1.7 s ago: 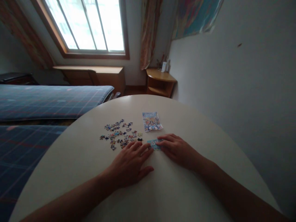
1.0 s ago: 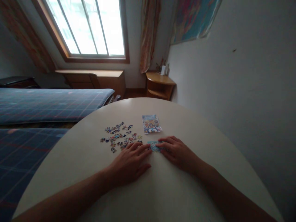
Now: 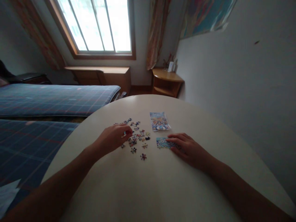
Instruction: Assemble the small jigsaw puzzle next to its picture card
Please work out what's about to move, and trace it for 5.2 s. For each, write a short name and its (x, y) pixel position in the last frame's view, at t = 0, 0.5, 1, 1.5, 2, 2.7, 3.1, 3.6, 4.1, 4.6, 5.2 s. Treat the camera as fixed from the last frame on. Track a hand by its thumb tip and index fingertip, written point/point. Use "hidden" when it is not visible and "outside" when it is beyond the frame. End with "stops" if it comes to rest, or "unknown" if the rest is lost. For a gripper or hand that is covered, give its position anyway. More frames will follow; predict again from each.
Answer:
reddish multicolored jigsaw piece: hidden hidden hidden hidden hidden hidden hidden (137, 135) (146, 140) (154, 156) (154, 157)
left hand: (131, 134)/(130, 135) (126, 130)/(126, 129) (123, 129)/(121, 125) (124, 133)/(120, 123) (139, 135)/(142, 129) (137, 134)/(136, 134) (136, 135)/(138, 132) (136, 134)/(137, 134) (144, 139)/(144, 139) (152, 153)/(153, 154) (122, 124)/(123, 122)
right hand: (172, 147)/(166, 141) (172, 147)/(166, 141) (172, 147)/(166, 141) (173, 148)/(166, 141) (173, 148)/(166, 141) (172, 148)/(166, 142) (172, 148)/(165, 141) (172, 149)/(165, 142) (172, 149)/(166, 142) (172, 149)/(165, 142) (165, 170)/(154, 160)

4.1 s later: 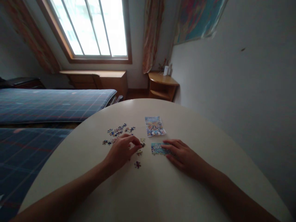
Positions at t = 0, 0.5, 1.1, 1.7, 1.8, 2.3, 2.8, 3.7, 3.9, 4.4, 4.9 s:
reddish multicolored jigsaw piece: (141, 146) (149, 163) (148, 164) stops
left hand: (139, 145)/(139, 146) (147, 160)/(148, 161) (116, 130)/(117, 128) (123, 139)/(124, 137) (123, 139)/(123, 137) (114, 131)/(114, 129) (108, 129)/(110, 129) (114, 136)/(113, 137) (114, 137)/(112, 138) (114, 142)/(111, 143) (113, 145)/(113, 145)
right hand: (168, 155)/(161, 147) (168, 155)/(160, 147) (160, 178)/(148, 168) (166, 167)/(157, 154) (167, 166)/(158, 153) (168, 160)/(160, 152) stops

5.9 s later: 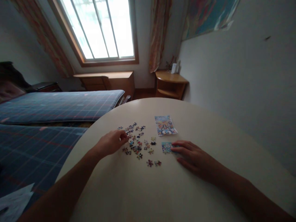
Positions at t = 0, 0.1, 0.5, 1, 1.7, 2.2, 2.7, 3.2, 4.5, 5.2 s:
greenish jigsaw edge piece: hidden hidden hidden (124, 137) (164, 153) (166, 155) (166, 152) (166, 153) stops
left hand: (129, 139)/(126, 141) (129, 137)/(126, 141) (127, 138)/(121, 147) (126, 138)/(123, 141) (161, 156)/(162, 153) (163, 156)/(163, 153) (159, 153)/(164, 152) (159, 165)/(167, 156) (161, 163)/(169, 158) (162, 165)/(167, 158)
right hand: (179, 158)/(171, 151) (178, 158)/(171, 151) (179, 159)/(171, 151) (179, 158)/(171, 151) (167, 160)/(165, 150) (167, 157)/(165, 154) (169, 156)/(166, 151) (168, 157)/(166, 151) (175, 161)/(169, 159) (177, 161)/(171, 158)

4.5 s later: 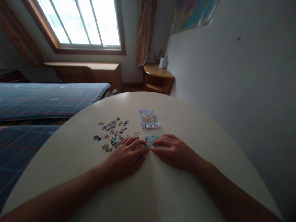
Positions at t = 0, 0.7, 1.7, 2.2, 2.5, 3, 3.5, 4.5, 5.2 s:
yellow jigsaw piece: (137, 133) (137, 133) (137, 133) (137, 133) (137, 133) (137, 133) hidden hidden (143, 144)
left hand: (143, 156)/(151, 151) (144, 158)/(149, 151) (134, 146)/(139, 134) (135, 145)/(141, 134) (135, 144)/(141, 134) (117, 130)/(121, 126) (137, 146)/(142, 134) (139, 145)/(142, 142) (142, 144)/(138, 140)
right hand: (157, 152)/(151, 151) (159, 153)/(153, 150) (162, 147)/(156, 137) (161, 147)/(156, 137) (161, 147)/(156, 138) (162, 147)/(156, 137) (159, 145)/(153, 138) (161, 146)/(151, 142) (143, 153)/(142, 141)

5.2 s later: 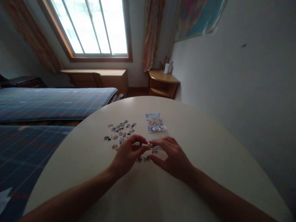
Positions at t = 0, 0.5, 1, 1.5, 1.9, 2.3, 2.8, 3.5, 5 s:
yellow jigsaw piece: (150, 146) (152, 147) (153, 148) (154, 147) (160, 148) (158, 151) (158, 151) (160, 151) (157, 150)
left hand: (149, 146)/(145, 142) (150, 149)/(147, 144) (153, 149)/(149, 146) (151, 149)/(150, 146) (148, 158)/(157, 150) (148, 164)/(158, 152) (148, 164)/(157, 152) (153, 165)/(161, 153) (118, 126)/(118, 128)
right hand: (150, 154)/(149, 143) (151, 151)/(151, 145) (153, 152)/(152, 144) (154, 151)/(153, 145) (161, 152)/(159, 144) (160, 156)/(156, 147) (160, 154)/(156, 149) (167, 153)/(162, 147) (166, 157)/(162, 137)

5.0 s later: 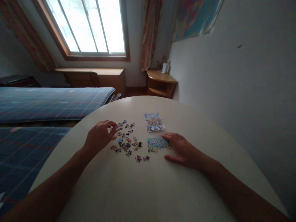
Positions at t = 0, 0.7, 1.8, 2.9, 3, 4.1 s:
small multicolored jigsaw piece: hidden hidden (130, 141) (133, 140) (138, 142) (157, 150)
left hand: (117, 127)/(116, 128) (130, 140)/(130, 141) (131, 140)/(130, 141) (134, 141)/(134, 142) (138, 142)/(138, 142) (149, 165)/(157, 156)
right hand: (165, 156)/(161, 137) (165, 156)/(161, 137) (165, 156)/(159, 140) (163, 153)/(159, 141) (161, 151)/(156, 142) unknown

